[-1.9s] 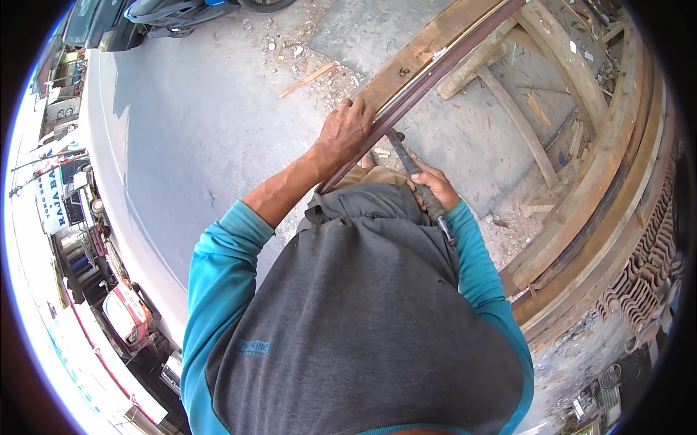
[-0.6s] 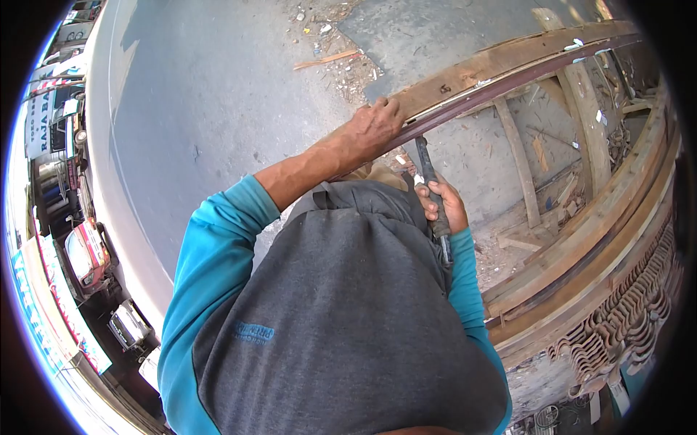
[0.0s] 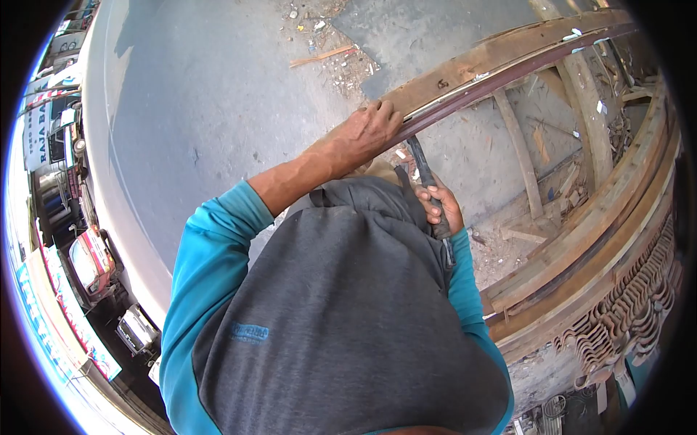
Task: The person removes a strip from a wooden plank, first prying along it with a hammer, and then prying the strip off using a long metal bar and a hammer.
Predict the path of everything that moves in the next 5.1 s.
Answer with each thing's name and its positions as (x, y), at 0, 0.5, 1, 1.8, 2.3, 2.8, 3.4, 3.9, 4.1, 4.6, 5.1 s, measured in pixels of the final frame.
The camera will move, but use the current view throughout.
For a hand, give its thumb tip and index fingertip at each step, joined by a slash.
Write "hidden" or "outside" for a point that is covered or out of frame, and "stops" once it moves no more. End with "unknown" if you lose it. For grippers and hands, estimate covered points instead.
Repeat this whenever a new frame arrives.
claw hammer: (428, 187) (426, 181) (428, 183) (433, 177) (434, 181) (431, 179) (447, 215) (511, 170) (533, 122) (519, 100) (531, 111)
long wooden plank with maroon strip: (477, 76) (477, 78) (484, 79) (484, 81) (484, 79) (526, 75) (519, 60) (508, 57) (511, 51) (524, 49) (522, 49)
left hand: (382, 137)/(388, 122) (387, 131)/(390, 120) (423, 139)/(431, 117) (426, 112)/(422, 110) (432, 112)/(424, 106) (475, 112)/(473, 104) (506, 69)/(510, 61) (469, 82)/(460, 40) (450, 116)/(445, 61) (455, 110)/(445, 57) (457, 105)/(439, 57)
right hand: (431, 188)/(419, 167) (428, 187)/(416, 170) (429, 189)/(421, 169) (436, 190)/(427, 164) (434, 189)/(426, 165) (431, 189)/(423, 165) (435, 225)/(441, 211) (482, 175)/(487, 165) (509, 130)/(505, 134) (502, 124)/(503, 125) (519, 129)/(520, 133)

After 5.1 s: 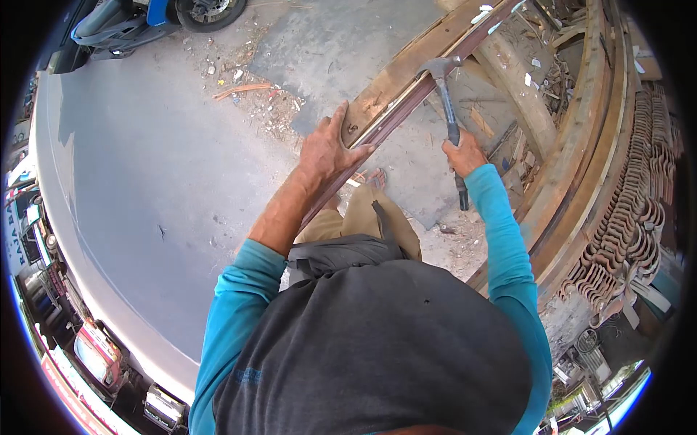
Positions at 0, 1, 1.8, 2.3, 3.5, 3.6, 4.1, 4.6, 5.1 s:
claw hammer: (451, 120) (429, 128) (385, 160) (384, 151) (396, 169) (396, 171) (381, 176) (368, 172) (351, 213)
long wooden plank with maroon strip: (425, 63) (402, 83) (381, 95) (386, 84) (400, 77) (402, 72) (380, 97) (381, 84) (362, 103)
left hand: (371, 149)/(342, 103) (353, 124)/(338, 103) (251, 211)/(247, 220) (250, 205)/(247, 218) (262, 212)/(255, 220) (265, 212)/(261, 221) (269, 218)/(259, 227) (272, 235)/(250, 210) (270, 238)/(249, 211)
right hand: (442, 143)/(445, 146) (413, 138)/(415, 141) (370, 181)/(372, 182) (370, 175)/(373, 176) (395, 197)/(398, 196) (390, 197)/(397, 196) (369, 195)/(373, 199) (359, 178)/(359, 182) (344, 232)/(348, 233)

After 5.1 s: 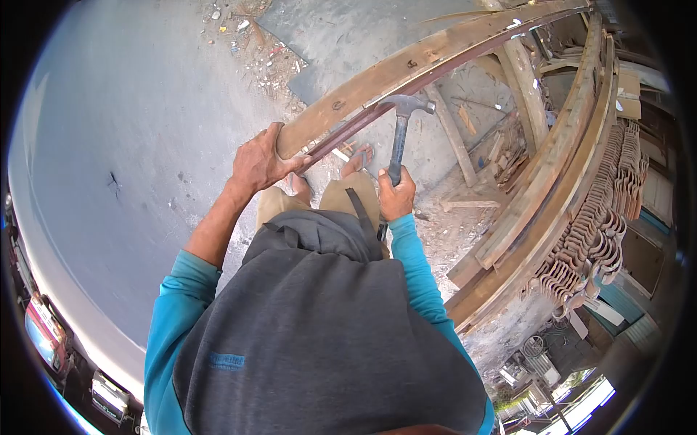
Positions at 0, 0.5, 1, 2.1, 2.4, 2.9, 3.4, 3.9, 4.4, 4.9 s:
claw hammer: (397, 150) (389, 140) (404, 147) (544, 226) (535, 214) (525, 230) stops
long wooden plank with maroon strip: (457, 46) (454, 48) (454, 48) (506, 84) (518, 78) (518, 93) (491, 89) (507, 52) (525, 39) (535, 24)
left hand: (309, 159)/(281, 129) (294, 174)/(277, 125) (283, 174)/(273, 132) (339, 230)/(323, 194) (331, 227)/(319, 191) (344, 236)/(331, 206) (229, 220)/(221, 197) (240, 183)/(241, 161) (206, 109)/(197, 112) (270, 14)/(269, 13)
right hand: (383, 171)/(385, 174) (380, 162)/(383, 155) (397, 167)/(396, 166) (543, 226)/(551, 221) (526, 220)/(539, 215) (503, 201)/(523, 196) (375, 182)/(408, 182) (380, 181)/(406, 182) (378, 180)/(409, 179) (483, 85)/(501, 104)

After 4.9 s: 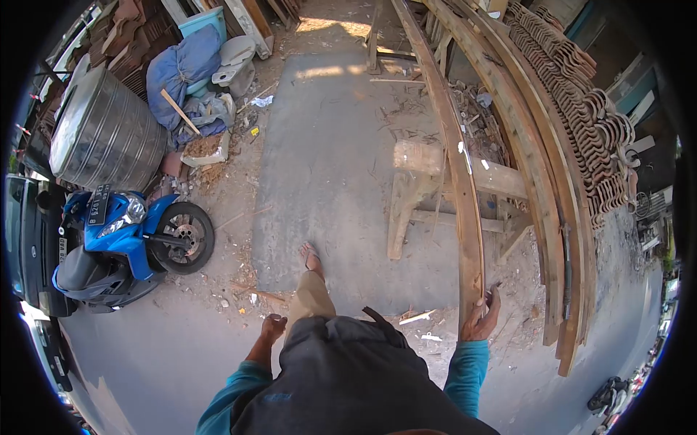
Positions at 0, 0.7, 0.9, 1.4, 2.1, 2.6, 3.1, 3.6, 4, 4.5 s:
long wooden plank with maroon strip: (460, 163) (426, 23) stops
left hand: (287, 317)/(283, 314) (279, 173)/(274, 178) (285, 140)/(279, 146) (288, 90)/(286, 97) (289, 18)/(285, 24) (288, 12)/(286, 15) (282, 6)/(281, 9) outside outside/(238, 1) outside
right hand: (482, 301)/(499, 289) (363, 156)/(373, 152) (358, 107)/(365, 106) outside outside outside outside outside outside outside

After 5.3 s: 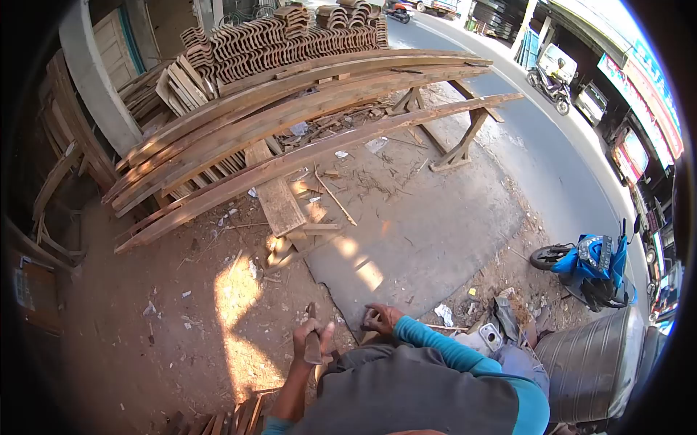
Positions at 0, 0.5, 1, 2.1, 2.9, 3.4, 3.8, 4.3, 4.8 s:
long wooden plank with maroon strip: (310, 153) (310, 153) (310, 153) (408, 141) (421, 142) (446, 140) (446, 136) (423, 134) (431, 122)
long ribbed metal pry bar: (313, 339) (414, 268) (450, 248) (475, 186) (499, 186) (506, 172) (500, 158) (500, 147) (533, 131)
left hand: (331, 326)/(319, 336) (455, 258)/(441, 261) (437, 211)/(428, 204) (429, 107)/(421, 101) (450, 100)/(436, 98) (466, 102)/(460, 109) (467, 101)/(460, 102) (448, 106)/(442, 101) (463, 99)/(460, 88)
right hand: (368, 325)/(369, 308) (411, 276)/(398, 257) (439, 258)/(440, 264) (457, 186)/(458, 190) (484, 179)/(484, 182) (489, 168)/(489, 169) (489, 154)/(489, 154) (494, 145)/(493, 146) (520, 125)/(519, 130)

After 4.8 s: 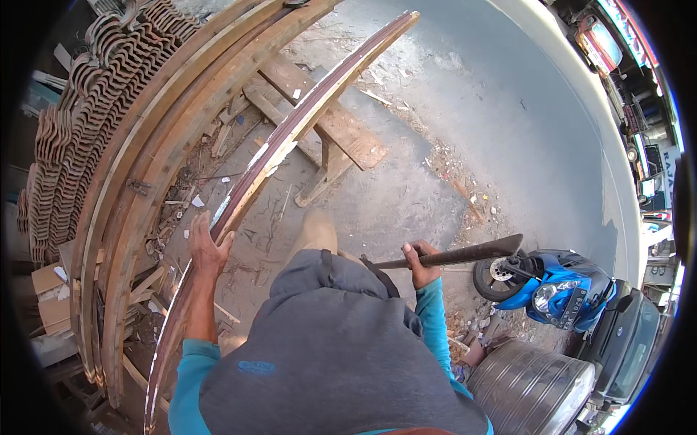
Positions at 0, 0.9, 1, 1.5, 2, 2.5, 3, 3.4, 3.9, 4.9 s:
long wooden plank with maroon strip: (242, 196) (284, 139) (284, 139) (284, 139) (284, 139) (284, 139) (289, 141) (286, 138) (270, 154) (242, 185)
long ribbed metal pry bar: (446, 258) (522, 85) (529, 70) (518, 23) outside outside outside outside outside (392, 6)
left hand: (228, 234)/(209, 212) (492, 97)/(476, 99) (497, 82)/(483, 84) (479, 33)/(467, 35) (450, 19)/(442, 17) (419, 29)/(399, 10) (372, 59)/(358, 52) (376, 55)/(364, 42) unknown

